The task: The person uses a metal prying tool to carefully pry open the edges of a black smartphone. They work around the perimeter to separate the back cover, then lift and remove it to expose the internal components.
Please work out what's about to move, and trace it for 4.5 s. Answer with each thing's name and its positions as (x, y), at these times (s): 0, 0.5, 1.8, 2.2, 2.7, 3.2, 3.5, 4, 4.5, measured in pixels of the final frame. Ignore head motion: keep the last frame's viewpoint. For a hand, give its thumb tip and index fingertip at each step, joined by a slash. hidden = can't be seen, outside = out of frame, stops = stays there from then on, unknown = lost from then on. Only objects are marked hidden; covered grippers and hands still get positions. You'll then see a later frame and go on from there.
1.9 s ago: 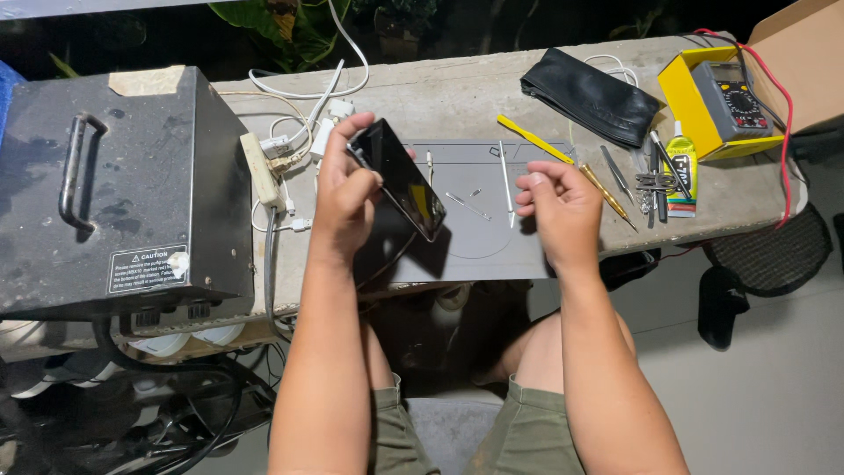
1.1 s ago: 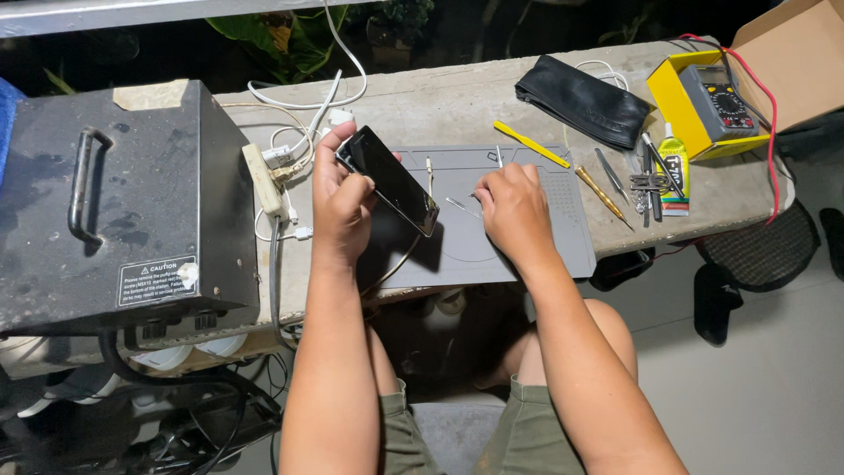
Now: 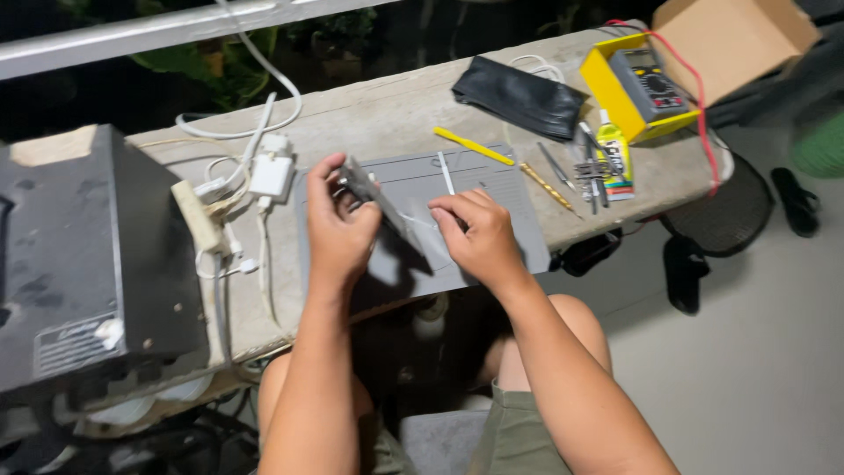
black smartphone: (386, 215) (386, 215) (372, 199) (372, 211) (374, 211) (380, 202) (368, 195) (385, 201) (395, 203)
metal prying tool: (418, 222) (418, 222) hidden (415, 216) (418, 218) (439, 218) (428, 228) (434, 245) (438, 247)
left hand: (370, 208)/(338, 155) (371, 207)/(339, 158) (370, 218)/(340, 154) (356, 226)/(337, 148) (357, 231)/(332, 150) (379, 210)/(331, 145) (383, 212)/(326, 144) (397, 220)/(351, 146) (407, 227)/(369, 147)
right hand: (435, 208)/(427, 209) (495, 189)/(490, 185) (427, 219)/(424, 209) (435, 220)/(443, 226) (438, 224)/(440, 225) (445, 221)/(444, 221) (438, 231)/(429, 228) (434, 240)/(435, 249) (437, 248)/(440, 255)

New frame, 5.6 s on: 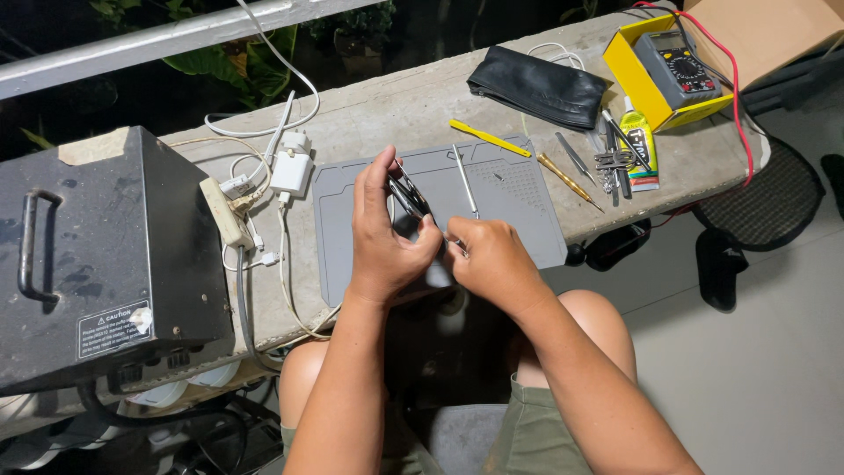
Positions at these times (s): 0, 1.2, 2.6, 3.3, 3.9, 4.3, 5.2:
metal prying tool: (454, 241) hidden hidden hidden hidden hidden (443, 225)
left hand: (424, 221)/(388, 147) (421, 222)/(378, 155) (427, 220)/(370, 162) (429, 222)/(376, 166) (428, 221)/(371, 173) stops

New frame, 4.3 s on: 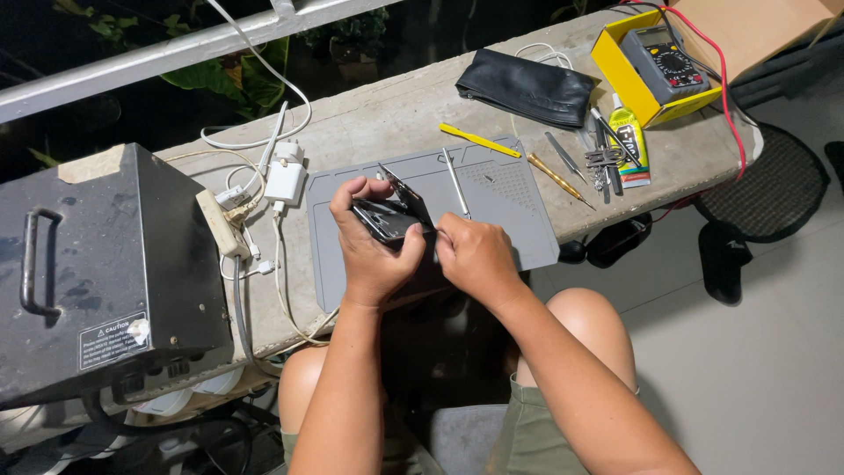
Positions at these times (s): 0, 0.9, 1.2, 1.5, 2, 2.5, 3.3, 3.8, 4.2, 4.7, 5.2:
black smartphone: (393, 212) (394, 210) (396, 209) (395, 208) (407, 210) stops
left hand: (417, 225)/(358, 182) (418, 219)/(362, 185) (420, 217)/(364, 183) (422, 218)/(361, 183) (442, 233)/(372, 189) (443, 232)/(389, 198) (440, 229)/(391, 203) stops
right hand: (439, 235)/(451, 244) (443, 231)/(447, 236) (440, 234)/(441, 236) (443, 235)/(444, 237) (447, 227)/(439, 226) (450, 226)/(442, 223) (442, 223)/(435, 221) (442, 224)/(433, 219) (443, 223)/(436, 222) (439, 223)/(435, 221) (453, 225)/(447, 225)

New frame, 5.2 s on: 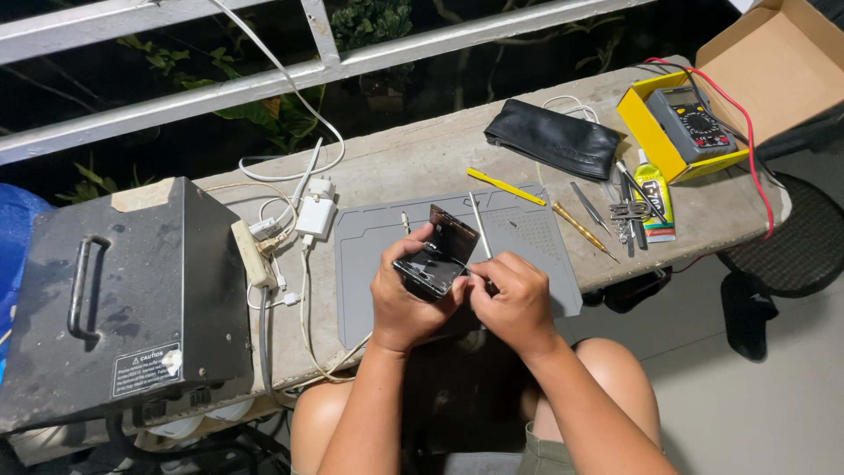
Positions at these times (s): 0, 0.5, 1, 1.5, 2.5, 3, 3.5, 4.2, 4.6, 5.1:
black smartphone: (438, 259) (442, 262) (451, 268) (453, 267) (453, 266) (452, 267) (456, 257) (478, 235) (486, 229) (494, 226)
metal prying tool: (470, 270) (473, 270) (482, 273) (477, 278) (495, 273) hidden hidden hidden hidden hidden
left hand: (466, 278)/(418, 251) (471, 281)/(424, 255) (482, 286)/(440, 260) (482, 287)/(439, 261) (479, 286)/(437, 260) (480, 286)/(438, 261) (484, 286)/(435, 257) (483, 284)/(434, 246) (472, 280)/(425, 234) (433, 267)/(431, 230)
right hand: (477, 272)/(472, 272) (483, 276)/(478, 276) (490, 272)/(488, 276) (471, 282)/(477, 289) (506, 275)/(507, 278) (467, 266)/(476, 265) (471, 253)/(472, 266) (502, 239)/(497, 248) (513, 234)/(505, 239) (522, 226)/(518, 222)

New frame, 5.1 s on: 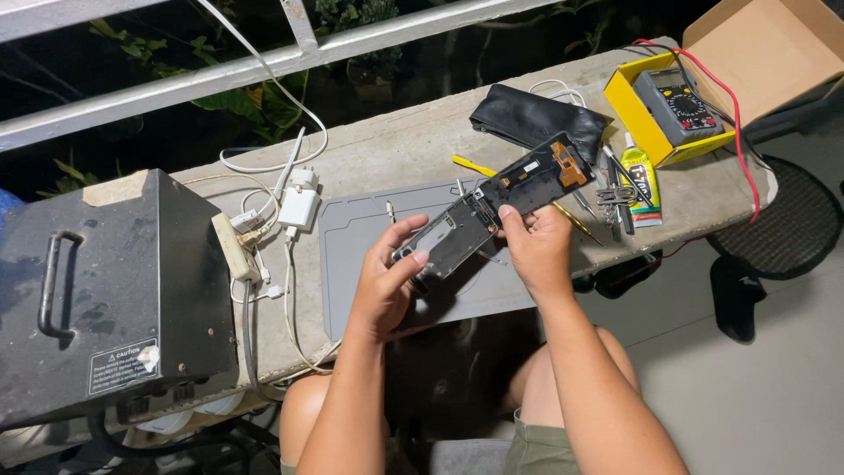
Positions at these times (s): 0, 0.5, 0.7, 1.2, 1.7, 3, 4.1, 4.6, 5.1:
black smartphone: (480, 211) (461, 228) (450, 232) (437, 238) (420, 230) (420, 229) (454, 257) (458, 264) (456, 265)
left hand: (418, 253)/(416, 216) (435, 275)/(430, 224) (426, 252)/(426, 222) (414, 229)/(430, 231) (394, 225)/(409, 226) (391, 225)/(406, 227) (429, 245)/(443, 246) stops
right hand: (509, 210)/(505, 207) (475, 211)/(479, 205) (464, 214)/(470, 206) (448, 220)/(455, 210) (472, 248)/(467, 240) (464, 232)/(457, 226) (513, 190)/(522, 160) (507, 205)/(504, 167) (504, 205)/(508, 175)

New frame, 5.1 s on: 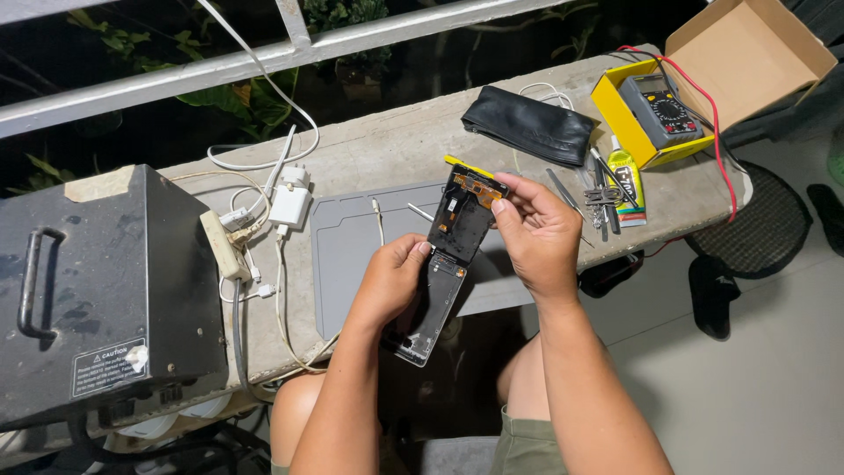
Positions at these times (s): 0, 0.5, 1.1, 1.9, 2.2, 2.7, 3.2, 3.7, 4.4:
black smartphone: (448, 261) (450, 257) (450, 260) (451, 264) (423, 231) (400, 221) (393, 219) (386, 219) (392, 223)
left hand: (426, 243)/(440, 246) (425, 243)/(438, 248) (425, 247)/(441, 250) (425, 247)/(440, 252) (397, 226)/(412, 225) (374, 222)/(383, 220) (368, 222)/(375, 219) stops
right hand: (497, 202)/(501, 172) (505, 190)/(517, 167) (494, 187)/(510, 159) (498, 182)/(508, 163) (465, 208)/(463, 194) (472, 217)/(466, 203) (454, 232)/(447, 222) (471, 240)/(466, 238) (462, 233)/(462, 242)

